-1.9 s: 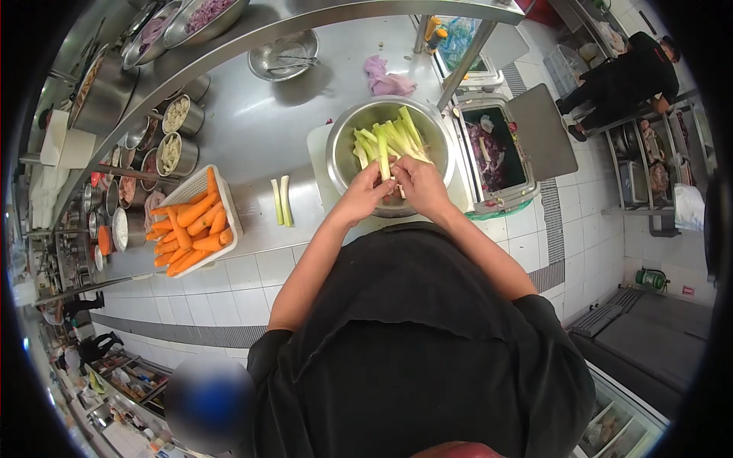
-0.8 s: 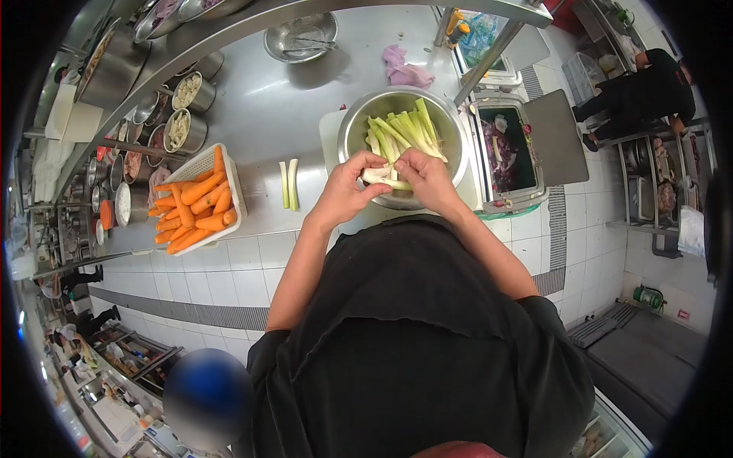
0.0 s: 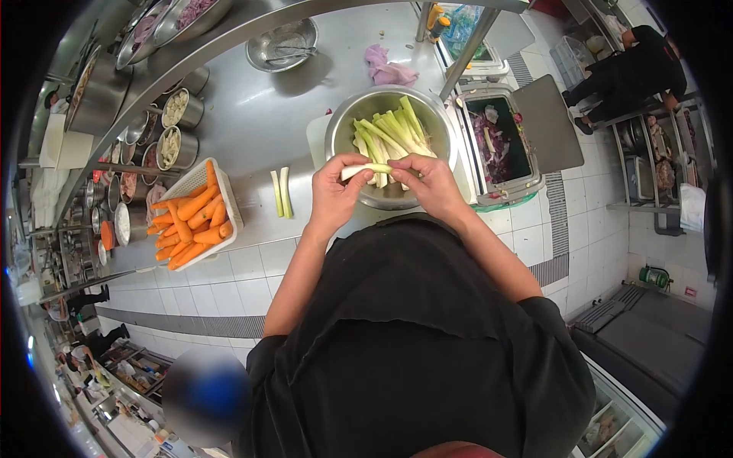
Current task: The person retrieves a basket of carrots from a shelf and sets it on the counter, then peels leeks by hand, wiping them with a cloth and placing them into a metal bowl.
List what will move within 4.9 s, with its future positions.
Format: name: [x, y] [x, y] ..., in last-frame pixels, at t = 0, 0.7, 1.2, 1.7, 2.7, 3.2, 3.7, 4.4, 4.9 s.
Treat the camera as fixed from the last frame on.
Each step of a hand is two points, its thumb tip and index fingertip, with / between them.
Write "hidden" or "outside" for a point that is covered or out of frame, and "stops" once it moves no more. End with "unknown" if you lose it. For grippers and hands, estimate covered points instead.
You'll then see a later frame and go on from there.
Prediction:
thin curved leek: [378, 169] [384, 190] [326, 184] [295, 166] [306, 163] stops
pair of leeks: hidden hidden hidden hidden [389, 164] [379, 160] [377, 149] [367, 158] [336, 158]
left hand: [370, 173]/[367, 162] [381, 206]/[383, 171] [316, 173]/[337, 185] [299, 182]/[281, 172] [372, 154]/[370, 145] [378, 157]/[375, 140] [355, 160]/[357, 147] [367, 158]/[364, 145] [321, 174]/[339, 166]
right hand: [396, 172]/[392, 167] [382, 175]/[378, 183] [388, 189]/[389, 189] [440, 128]/[443, 122] [456, 119]/[460, 113] [396, 156]/[398, 153] [469, 111]/[483, 93] [389, 144]/[391, 145] [458, 100]/[464, 85]

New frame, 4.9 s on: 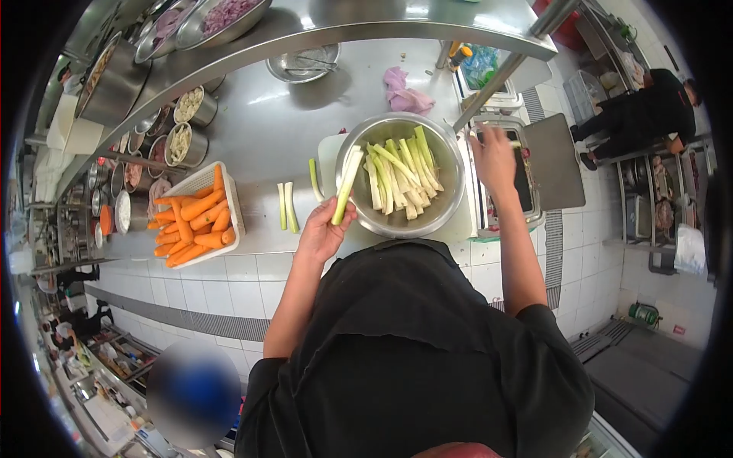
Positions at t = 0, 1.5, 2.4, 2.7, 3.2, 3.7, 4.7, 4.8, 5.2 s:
purple cloth: [405, 93] [353, 201] [437, 243] stops
pair of leeks: [347, 183] [350, 224] [305, 204] stops
slender leek: hidden hidden hidden [397, 168] [402, 174] [385, 199] [436, 191] [439, 194] [420, 204]
left hand: [332, 199]/[350, 193] [330, 230]/[332, 226] [381, 172]/[390, 155] [396, 157]/[414, 146] [407, 162]/[406, 164] [396, 192]/[389, 185] [419, 200]/[411, 200] [423, 202]/[415, 202] [404, 199]/[415, 217]
right hand: [473, 139]/[480, 124] [391, 209]/[386, 191] [447, 225]/[460, 202] [470, 216]/[477, 201] [405, 180]/[410, 165] [498, 140]/[491, 139] [445, 189]/[437, 168] [446, 189]/[438, 170] [465, 195]/[464, 179]

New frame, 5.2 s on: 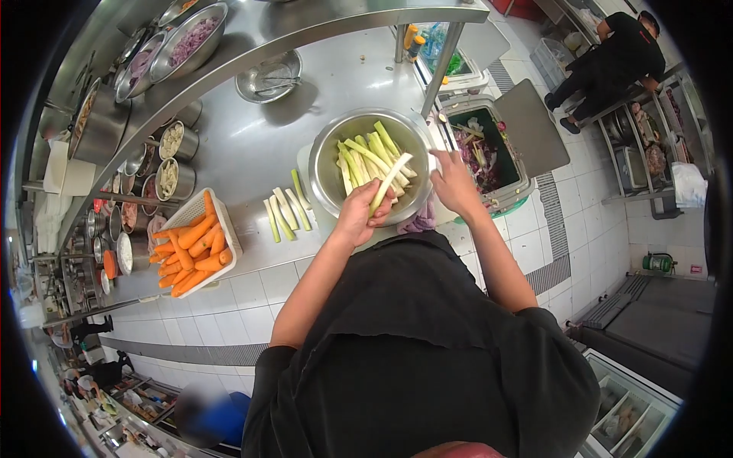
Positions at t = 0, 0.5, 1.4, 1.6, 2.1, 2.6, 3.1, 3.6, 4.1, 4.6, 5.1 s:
purple cloth: [419, 219] [445, 207] [424, 214] [424, 214] [424, 214] [424, 214] [424, 214] [424, 214] [424, 214] [435, 200] [454, 185]
slender leek: [389, 181] [422, 186] [293, 202] stops
long leek: hidden hidden hidden [382, 146] [367, 166] [392, 153] [341, 155] [365, 176] [375, 169] [369, 163] [405, 144]
left hand: [376, 183]/[390, 197] [410, 197]/[408, 188] [304, 211]/[280, 200] [300, 205]/[282, 189] [364, 164]/[363, 151] [361, 157]/[359, 153] [314, 162]/[313, 161] [353, 165]/[354, 177] [343, 178]/[341, 180] [367, 195]/[363, 197] [394, 180]/[389, 179]
right hand: [437, 168]/[433, 154] [454, 206]/[453, 194] [406, 156]/[411, 148] [371, 147]/[379, 139] [373, 155]/[374, 151] [480, 114]/[476, 112] [508, 103]/[521, 102] [373, 182]/[365, 170] [446, 138]/[449, 113] [444, 188]/[448, 168] [448, 196]/[453, 174]

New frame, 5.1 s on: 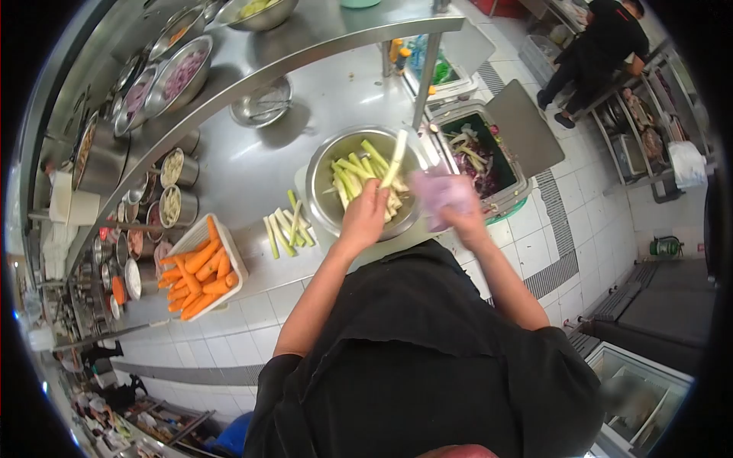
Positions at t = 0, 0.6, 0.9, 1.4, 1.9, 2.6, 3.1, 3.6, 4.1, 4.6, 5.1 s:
purple cloth: [442, 197] [434, 151] [435, 190] stops
long leek: [394, 160] [413, 187] [284, 211] [286, 215] [281, 222] hidden hidden hidden hidden hidden hidden
long leek: hidden hidden hidden [375, 159] [348, 177] [363, 186] [353, 192] [364, 178] [367, 179] [349, 189] [331, 199]
left hand: [387, 196]/[382, 195] [402, 201]/[406, 214] [299, 228]/[295, 222] [301, 237]/[281, 222] [339, 181]/[334, 165] [337, 192]/[331, 183] [340, 192]/[332, 178] [337, 197]/[340, 189] [338, 191]/[345, 188] [324, 201]/[331, 201] [305, 220]/[319, 218]
right hand: [439, 207]/[443, 185] [435, 137]/[443, 133] [442, 195]/[451, 187] [381, 157]/[380, 144] [354, 182]/[351, 172] [460, 133]/[451, 133] [367, 192]/[362, 182] [448, 123]/[458, 111] [393, 173]/[398, 165] [373, 181]/[377, 173] [404, 169]/[406, 162]

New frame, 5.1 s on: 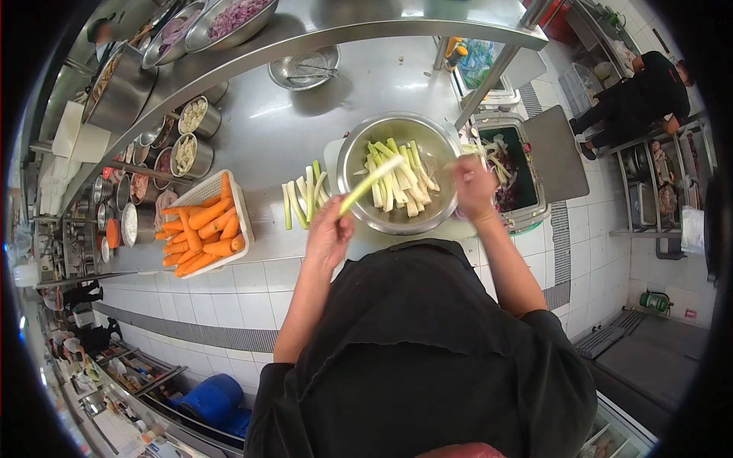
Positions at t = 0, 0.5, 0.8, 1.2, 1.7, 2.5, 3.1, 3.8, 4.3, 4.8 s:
purple cloth: [460, 210] [460, 210] [460, 210] [485, 203] [515, 196] [473, 209] [492, 217] stops
long leek: [370, 183] [297, 192] [293, 198] [293, 198] [293, 198] hidden hidden hidden hidden hidden
pale green leek: hidden [394, 160] [405, 160] [404, 182] [418, 165] [311, 188] [301, 185] [301, 195] [301, 195] hidden
pair of leeks: hidden hidden hidden hidden hidden hidden hidden [397, 162] [393, 177] [417, 189]
left hand: [339, 199]/[354, 201] [302, 219]/[300, 212] [328, 192]/[322, 179] [386, 180]/[384, 177] [392, 170]/[391, 155] [312, 207]/[305, 196] [325, 213]/[321, 194] [391, 205]/[394, 193] [386, 173]/[382, 158] [404, 181]/[402, 175]
right hand: [452, 169]/[457, 164] [407, 163]/[408, 152] [416, 167]/[412, 167] [441, 181]/[441, 170] [492, 206]/[498, 187] [465, 191]/[476, 182] [418, 172]/[421, 165] [400, 169]/[409, 158] [399, 187]/[402, 175] [483, 151]/[474, 157]

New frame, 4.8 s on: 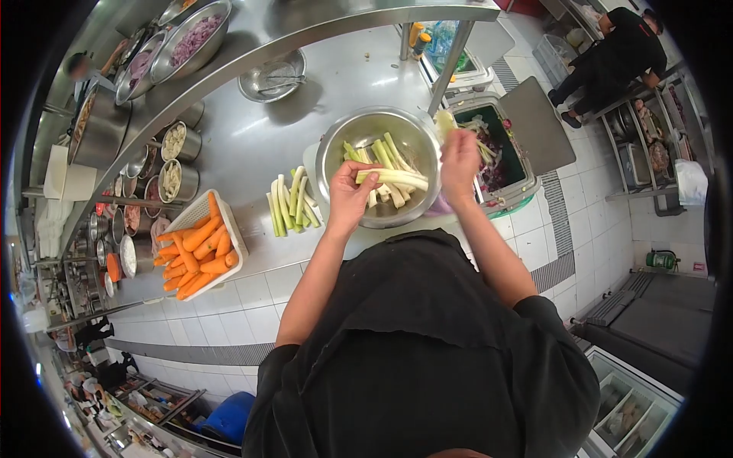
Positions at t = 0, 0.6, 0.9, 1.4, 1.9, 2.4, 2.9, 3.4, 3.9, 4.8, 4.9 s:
purple cloth: [441, 204] [441, 204] [441, 204] [459, 184] [415, 206] [447, 183] [445, 186] [445, 186] [445, 186] [419, 201] [430, 181]
pair of leeks: [392, 179] [376, 174] [387, 178] [371, 175] [392, 183] [276, 198] [270, 206] hidden hidden hidden hidden
pair of leeks: hidden hidden hidden hidden hidden hidden [386, 159] [403, 169] [394, 152] [410, 207] [407, 204]
left hand: [377, 173]/[374, 168] [373, 165]/[372, 167] [384, 170]/[382, 178] [347, 171]/[356, 175] [397, 177]/[392, 189] [267, 205]/[266, 206] [296, 203]/[289, 193] [387, 179]/[385, 165] [378, 174]/[373, 174] [414, 209]/[410, 208] [398, 215]/[394, 212]
right hand: [453, 131]/[446, 138] [390, 182]/[388, 176] [406, 169]/[409, 168] [440, 197]/[437, 181] [397, 219]/[401, 190] [449, 188]/[456, 184] [391, 182]/[394, 172] [421, 163]/[412, 165] [473, 124]/[483, 114] [427, 194]/[424, 189] [438, 188]/[435, 179]

